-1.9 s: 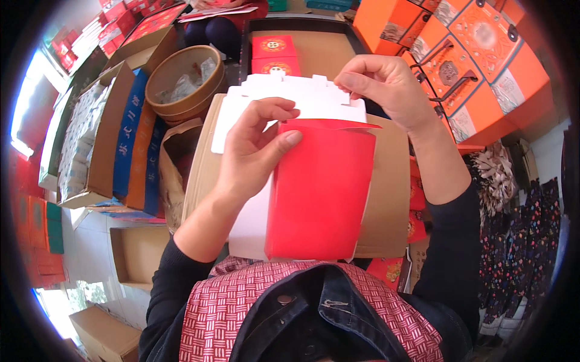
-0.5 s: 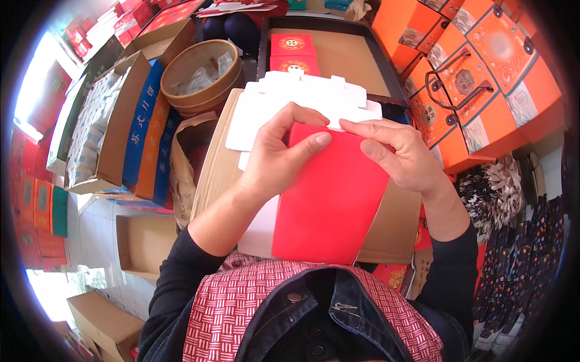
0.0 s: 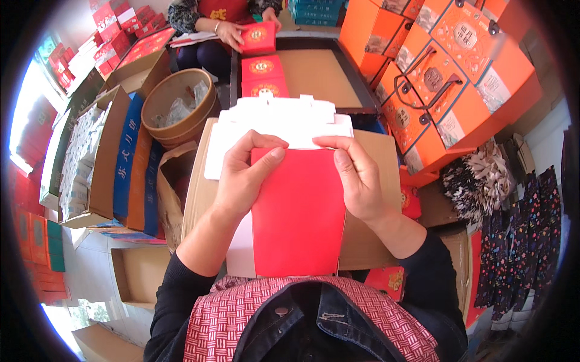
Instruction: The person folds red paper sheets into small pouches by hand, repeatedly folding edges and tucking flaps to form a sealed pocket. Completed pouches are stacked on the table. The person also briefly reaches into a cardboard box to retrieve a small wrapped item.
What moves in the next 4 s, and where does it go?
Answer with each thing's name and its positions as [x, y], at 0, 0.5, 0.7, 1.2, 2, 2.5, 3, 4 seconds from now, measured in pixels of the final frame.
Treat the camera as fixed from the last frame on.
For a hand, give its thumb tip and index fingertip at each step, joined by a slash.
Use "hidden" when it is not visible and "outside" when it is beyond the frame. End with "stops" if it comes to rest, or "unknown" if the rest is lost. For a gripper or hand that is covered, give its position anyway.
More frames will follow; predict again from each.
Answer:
red paper pouch: [298, 210] [303, 212] [288, 211] [285, 212] [285, 212] [285, 212] [287, 210] [318, 213]
small white and blue wrapped packet: hidden hidden hidden hidden [73, 144] [405, 183] hidden hidden
left hand: [274, 145]/[271, 148] [243, 217]/[245, 197] [247, 232]/[246, 206] [92, 173]/[89, 174] [84, 146]/[73, 140] [269, 248]/[257, 171] [260, 247]/[231, 199] [280, 251]/[224, 189]
right hand: [332, 152]/[324, 139] [334, 200]/[311, 180] [324, 187]/[304, 157] [380, 121]/[372, 111] [381, 156]/[372, 149] [409, 185]/[400, 168] [372, 170]/[367, 178] [350, 249]/[403, 178]

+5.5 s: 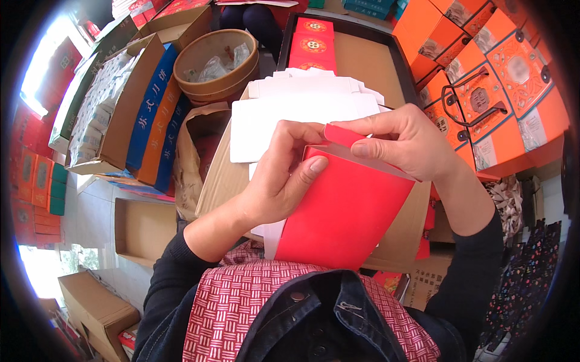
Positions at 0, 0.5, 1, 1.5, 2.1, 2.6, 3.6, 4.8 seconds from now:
red paper pouch: [343, 206] [338, 209] [341, 208] [341, 215] [330, 203] [366, 101] [349, 67] [349, 67]
red paper pouch: hidden hidden hidden hidden hidden [321, 195] [321, 195] [314, 225]
left hand: [322, 163]/[317, 140] [324, 162]/[329, 145] [325, 160]/[327, 144] [352, 193]/[347, 150] [324, 129]/[328, 134] [318, 114]/[334, 144] [358, 171]/[359, 163] [280, 270]/[294, 245]
right hand: [351, 151]/[334, 133] [361, 150]/[349, 141] [392, 155]/[377, 148] [401, 178]/[384, 171] [377, 172]/[370, 151] [381, 143]/[372, 128] [367, 94]/[364, 102] [340, 262]/[336, 233]

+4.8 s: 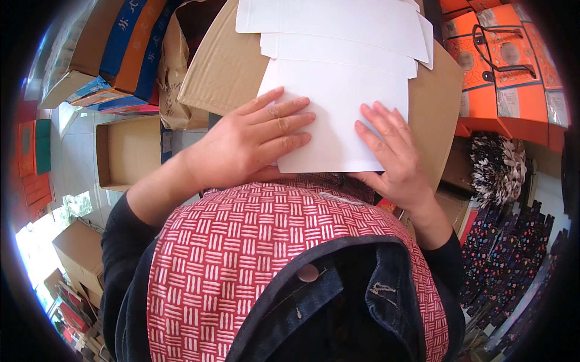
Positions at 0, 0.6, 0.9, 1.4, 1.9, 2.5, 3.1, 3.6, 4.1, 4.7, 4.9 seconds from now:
red paper pouch: [335, 113] [367, 105] [349, 112] [375, 115] [369, 108] [365, 108] [358, 108] [352, 102] [347, 103] [312, 22] [316, 18]
left hand: [286, 172]/[308, 136] [265, 157]/[276, 122] [323, 81]/[312, 26] [323, 112]/[321, 76] [343, 120]/[327, 87] [340, 116]/[329, 85] [332, 97]/[333, 85] [310, 72]/[316, 76] [306, 68]/[309, 81] outside outside
right hand: [359, 169]/[361, 128] [422, 15]/[417, 31] [368, 50]/[369, 59] [367, 41]/[353, 53] [361, 72]/[328, 45] [375, 80]/[333, 47] [361, 80]/[322, 53] [363, 82]/[329, 54] [364, 81]/[330, 63] [446, 104]/[401, 15] [407, 87]/[394, 38]

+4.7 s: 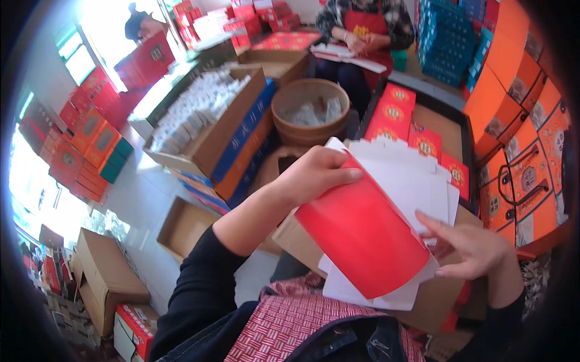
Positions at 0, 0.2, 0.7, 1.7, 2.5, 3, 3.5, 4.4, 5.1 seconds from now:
red paper pouch: [364, 228] [370, 214] [365, 208] [355, 208] [357, 209] [355, 211] [354, 213] [366, 213] [375, 233]
left hand: [358, 174]/[351, 182] [388, 143]/[374, 136] [376, 260]/[381, 256] [360, 237]/[373, 234] [368, 240]/[374, 225] [371, 243]/[374, 228] [371, 246]/[374, 231] [375, 259]/[376, 239] [365, 232]/[355, 184]
right hand: [432, 273]/[420, 212] [422, 257]/[420, 221] [397, 248]/[401, 218] [393, 218]/[391, 204] [395, 242]/[395, 213] [392, 239]/[393, 220] [392, 239]/[393, 226] [378, 236]/[387, 221] [399, 246]/[423, 218]

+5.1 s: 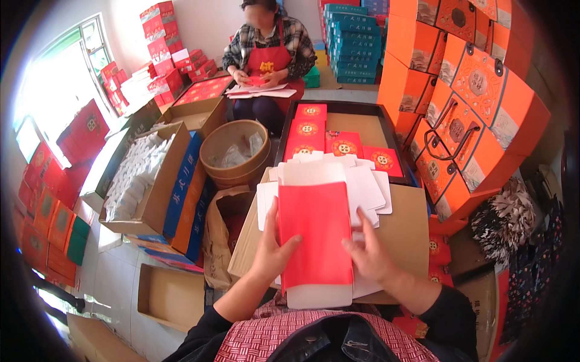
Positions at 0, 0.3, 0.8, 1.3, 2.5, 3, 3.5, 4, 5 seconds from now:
red paper pouch: [314, 235] [322, 244] [332, 246] [333, 234] [331, 229] [330, 245] [332, 240] stops
left hand: [305, 238]/[281, 201] [298, 211]/[290, 189] [300, 196]/[304, 191] [313, 182]/[301, 173] [317, 176]/[316, 175] [320, 196]/[318, 186] [325, 198]/[318, 175] [329, 199]/[321, 181] [319, 194]/[316, 191]
right hand: [341, 239]/[355, 207] [343, 214]/[348, 187] [360, 200]/[363, 188] [352, 182]/[349, 174] [365, 182]/[357, 181] [358, 198]/[353, 189] [332, 188]/[326, 187] [334, 190]/[330, 191] [358, 188]/[349, 190]

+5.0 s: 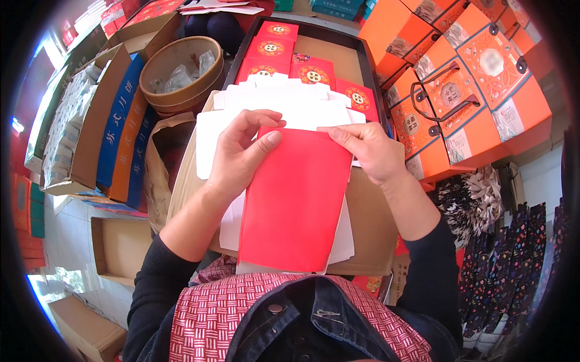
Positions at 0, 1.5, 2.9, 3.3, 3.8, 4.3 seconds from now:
red paper pouch: [295, 199] [310, 187] [295, 189] [284, 189] [313, 204] [315, 202]
small white and blue wrapped packet: hidden [224, 136] [396, 235] hidden hidden hidden
left hand: [279, 135]/[276, 129] [237, 136]/[223, 124] [258, 117]/[260, 88] [277, 147]/[277, 113] [283, 201]/[262, 190] [263, 224]/[244, 174]
right hand: [333, 132]/[319, 131] [312, 145]/[301, 113] [408, 231]/[404, 216] [374, 250]/[367, 258] [331, 230]/[338, 201] [354, 240]/[402, 174]

